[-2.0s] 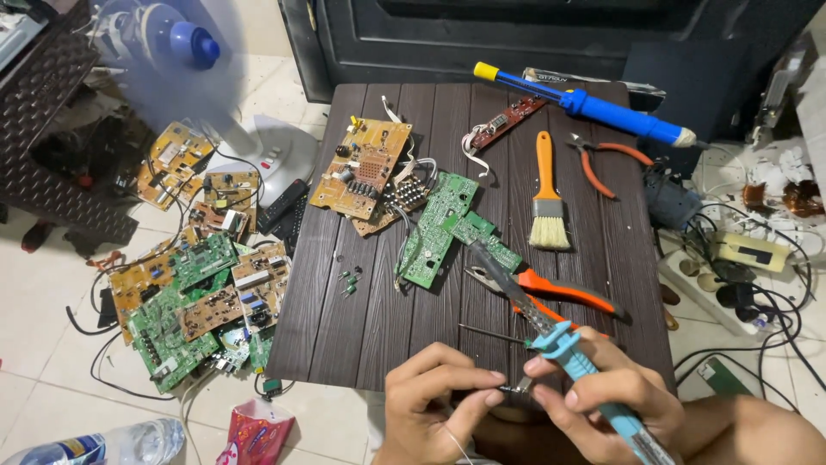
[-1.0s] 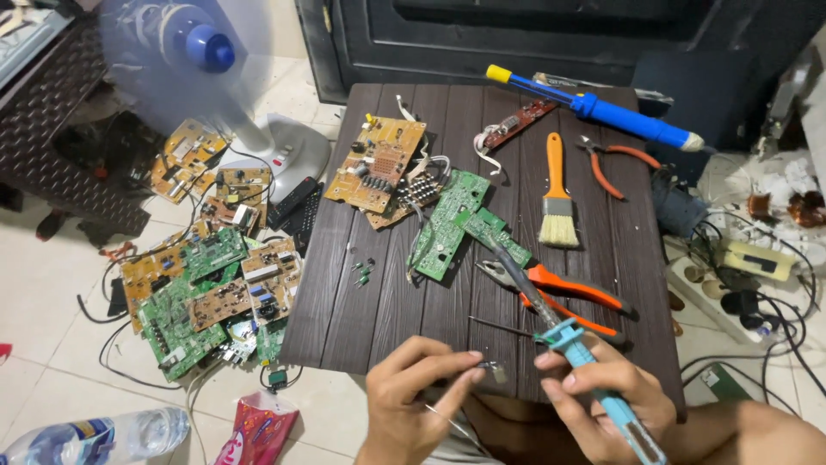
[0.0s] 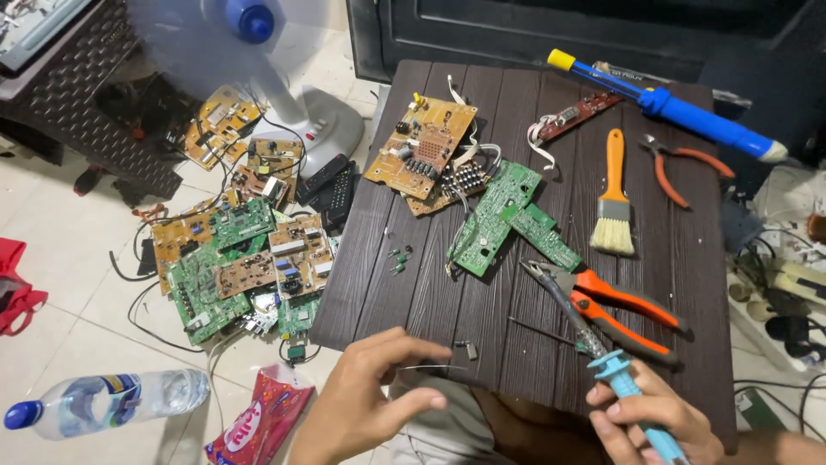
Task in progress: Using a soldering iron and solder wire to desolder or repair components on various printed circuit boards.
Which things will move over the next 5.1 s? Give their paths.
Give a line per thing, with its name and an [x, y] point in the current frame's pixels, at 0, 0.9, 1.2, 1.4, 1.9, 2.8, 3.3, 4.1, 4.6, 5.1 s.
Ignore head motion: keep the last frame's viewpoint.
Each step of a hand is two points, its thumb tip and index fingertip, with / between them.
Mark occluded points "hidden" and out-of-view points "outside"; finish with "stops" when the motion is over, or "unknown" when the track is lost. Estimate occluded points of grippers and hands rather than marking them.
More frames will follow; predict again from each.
light blue soldering iron: [614, 371] [614, 365] [599, 369] [620, 366] [601, 369] [701, 352] [684, 273] [724, 146] [648, 153] [641, 163]
thin solder wire: [423, 367] [349, 310] [343, 278] [355, 231] [429, 259] [487, 297] [514, 315] hidden hidden hidden
small silver component: [469, 350] [469, 350] [469, 350] [469, 350] [469, 350] [472, 344] [500, 297] [538, 240] [570, 193] [570, 193]
left hand: [448, 399]/[447, 361] [431, 302]/[441, 294] [426, 284]/[435, 273] [411, 278]/[430, 273] [414, 289]/[424, 279] [490, 359]/[452, 330] [498, 310]/[488, 287] [552, 201]/[560, 186] [551, 184]/[550, 181] [559, 224]/[562, 216]
right hand: [600, 419]/[621, 413] [609, 412]/[619, 403] [615, 416]/[606, 407] [631, 422]/[625, 400] [593, 412]/[597, 405] [695, 394]/[693, 387] [627, 351]/[662, 308] [658, 217]/[704, 177] [614, 205]/[636, 182] [606, 215]/[625, 190]

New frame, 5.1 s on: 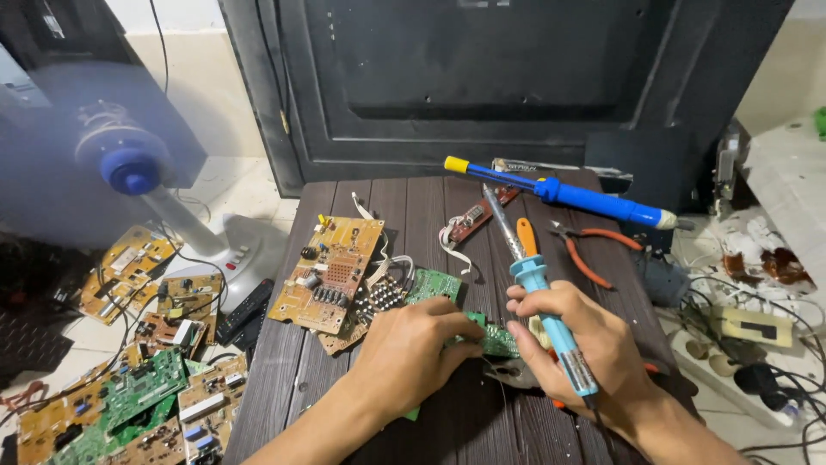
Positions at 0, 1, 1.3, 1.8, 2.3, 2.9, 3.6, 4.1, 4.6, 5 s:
light blue soldering iron: [532, 275] [526, 282] [543, 290] [552, 282] [538, 288] [534, 291] [540, 304] [534, 315] [542, 307] [536, 319]
small silver component: [463, 326] [463, 326] [463, 326] [463, 326] [463, 326] [463, 326] [479, 328] [489, 330] [495, 337] [499, 342]
left hand: [471, 350]/[473, 340] [453, 328]/[458, 324] [460, 326]/[454, 312] [432, 295]/[442, 302] [420, 288]/[436, 284] [432, 299]/[439, 309] [475, 331]/[473, 315] [479, 336]/[483, 314] [494, 349]/[497, 308] [477, 349]/[491, 333]
right hand: [515, 335]/[523, 309] [516, 343]/[519, 316] [539, 338]/[538, 332] [539, 326]/[543, 321] [521, 338]/[529, 322] [523, 348]/[527, 331] [519, 347]/[534, 338] [517, 358]/[534, 351] [521, 349]/[538, 341] [517, 357]/[531, 352]

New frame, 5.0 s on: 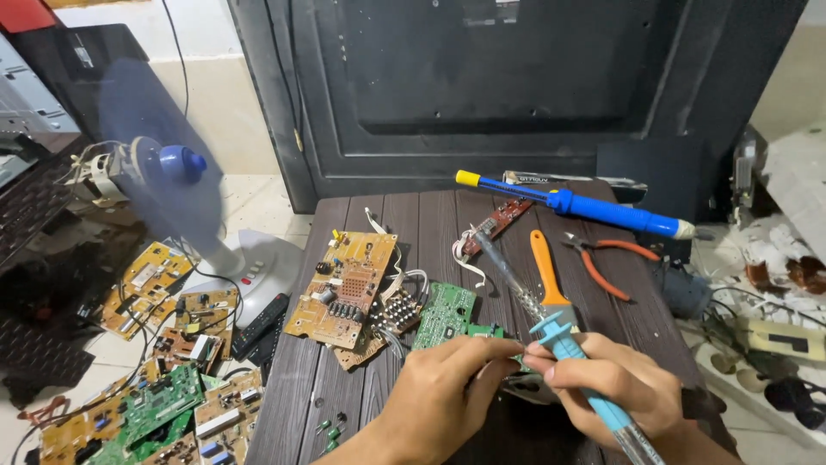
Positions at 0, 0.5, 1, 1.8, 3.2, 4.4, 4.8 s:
light blue soldering iron: [558, 335] [561, 326] [600, 335] [599, 385] [586, 385] stops
small silver component: [520, 358] [484, 340] stops
left hand: [499, 365]/[513, 349] [499, 356]/[500, 356] [464, 340]/[457, 341] [451, 333]/[449, 333] stops
right hand: [539, 374]/[554, 368] [547, 373]/[560, 365] [643, 384]/[604, 378] [644, 415]/[630, 442] [627, 415]/[616, 441] [621, 410]/[615, 442] [619, 405]/[617, 442]

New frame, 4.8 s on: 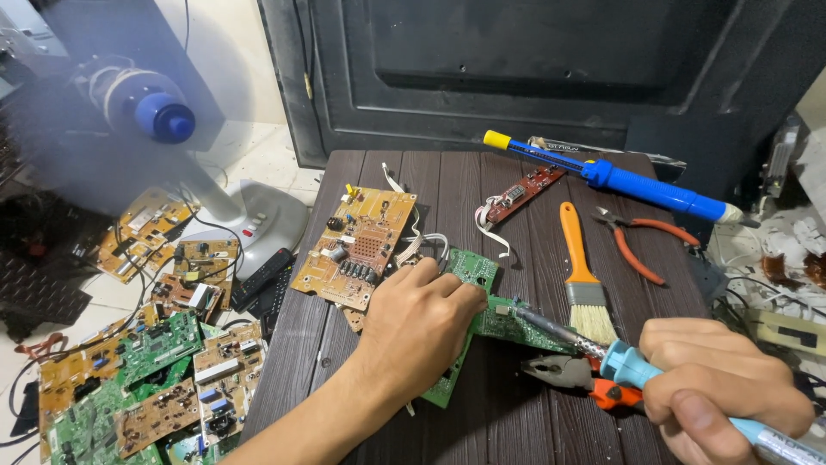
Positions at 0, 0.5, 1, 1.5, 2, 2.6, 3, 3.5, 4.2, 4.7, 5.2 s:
light blue soldering iron: [626, 363] [625, 363] [624, 363] [625, 363] [625, 363] [628, 362] [634, 361] [652, 356] [601, 276] [588, 283] [613, 283]
thin solder wire: hidden hidden hidden hidden hidden hidden hidden hidden hidden [351, 352] [358, 389]
left hand: [477, 302]/[472, 304] [475, 302]/[472, 302] [475, 301]/[470, 301] [472, 303]/[472, 304] [475, 301]/[472, 303] [477, 302]/[472, 304] [478, 301]/[471, 305] [479, 294]/[474, 296] [407, 227]/[405, 227] [333, 409]/[333, 398] [341, 400]/[344, 389]
right hand: [672, 393]/[658, 429] [671, 392]/[659, 428] [671, 392]/[659, 428] [671, 394]/[659, 426] [673, 393]/[661, 428] [678, 395]/[661, 426] [684, 391]/[669, 427] [706, 388]/[683, 423] [588, 342]/[578, 320] [585, 342]/[571, 329] [606, 344]/[597, 333]

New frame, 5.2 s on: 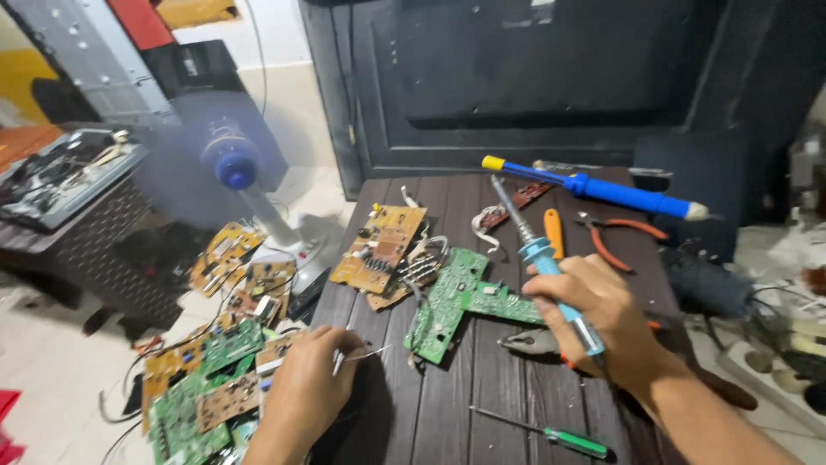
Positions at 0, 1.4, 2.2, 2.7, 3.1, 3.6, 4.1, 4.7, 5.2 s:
light blue soldering iron: [541, 256] [557, 247] [557, 244] [555, 250] [554, 249] [564, 263] [565, 263] [566, 259] [520, 269]
thin solder wire: [366, 354] [484, 312] [472, 321] [472, 312] [477, 318] [477, 321] [477, 329] [475, 344] [471, 340]
small silver component: [489, 291] [493, 295] [492, 309] [486, 310] [487, 310] [487, 310] [488, 310] hidden hidden
left hand: [353, 361]/[356, 353] [477, 292]/[489, 280] [477, 304]/[489, 296] [474, 301]/[489, 294] [478, 312]/[488, 300] [475, 318]/[482, 307] [473, 317]/[483, 304] [478, 316]/[480, 314] [474, 309]/[474, 310]
right hand: [541, 304]/[529, 293] [550, 293]/[545, 275] [553, 290]/[546, 271] [558, 290]/[552, 268] [557, 289]/[550, 270] [576, 301]/[578, 283] [574, 300]/[576, 281] [574, 295]/[574, 277] [529, 321]/[518, 295]

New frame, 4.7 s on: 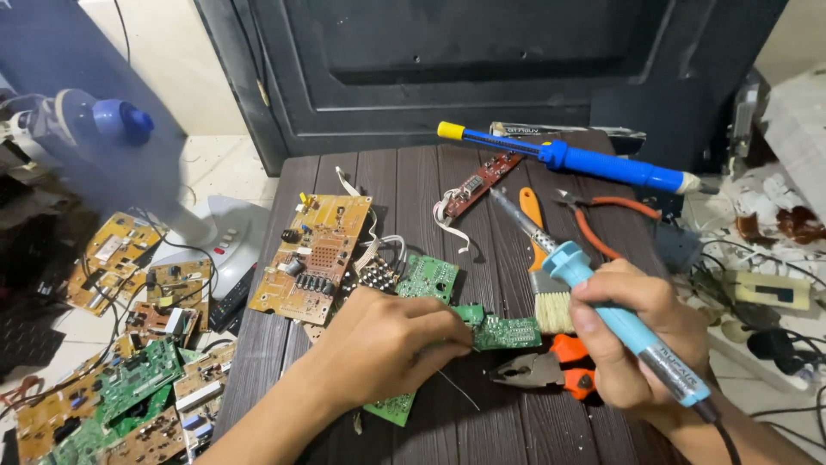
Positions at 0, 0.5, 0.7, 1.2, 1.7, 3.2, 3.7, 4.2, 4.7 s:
light blue soldering iron: [569, 266] [507, 279] [496, 282] [499, 289] [503, 288] [481, 267] stops
thin solder wire: [457, 389] [451, 384] [450, 383] [448, 370] [451, 363] [456, 363] [457, 359] stops
left hand: [456, 348]/[459, 345] [450, 339]/[450, 340] [451, 340]/[449, 340] [443, 330]/[444, 329] [437, 329]/[438, 326] [434, 342]/[434, 332] stops
right hand: [582, 314]/[585, 294] [520, 345]/[510, 321] [524, 347]/[498, 322] [523, 352]/[508, 329] [522, 346]/[510, 325] [488, 342]/[476, 300] [485, 340]/[478, 292] stops

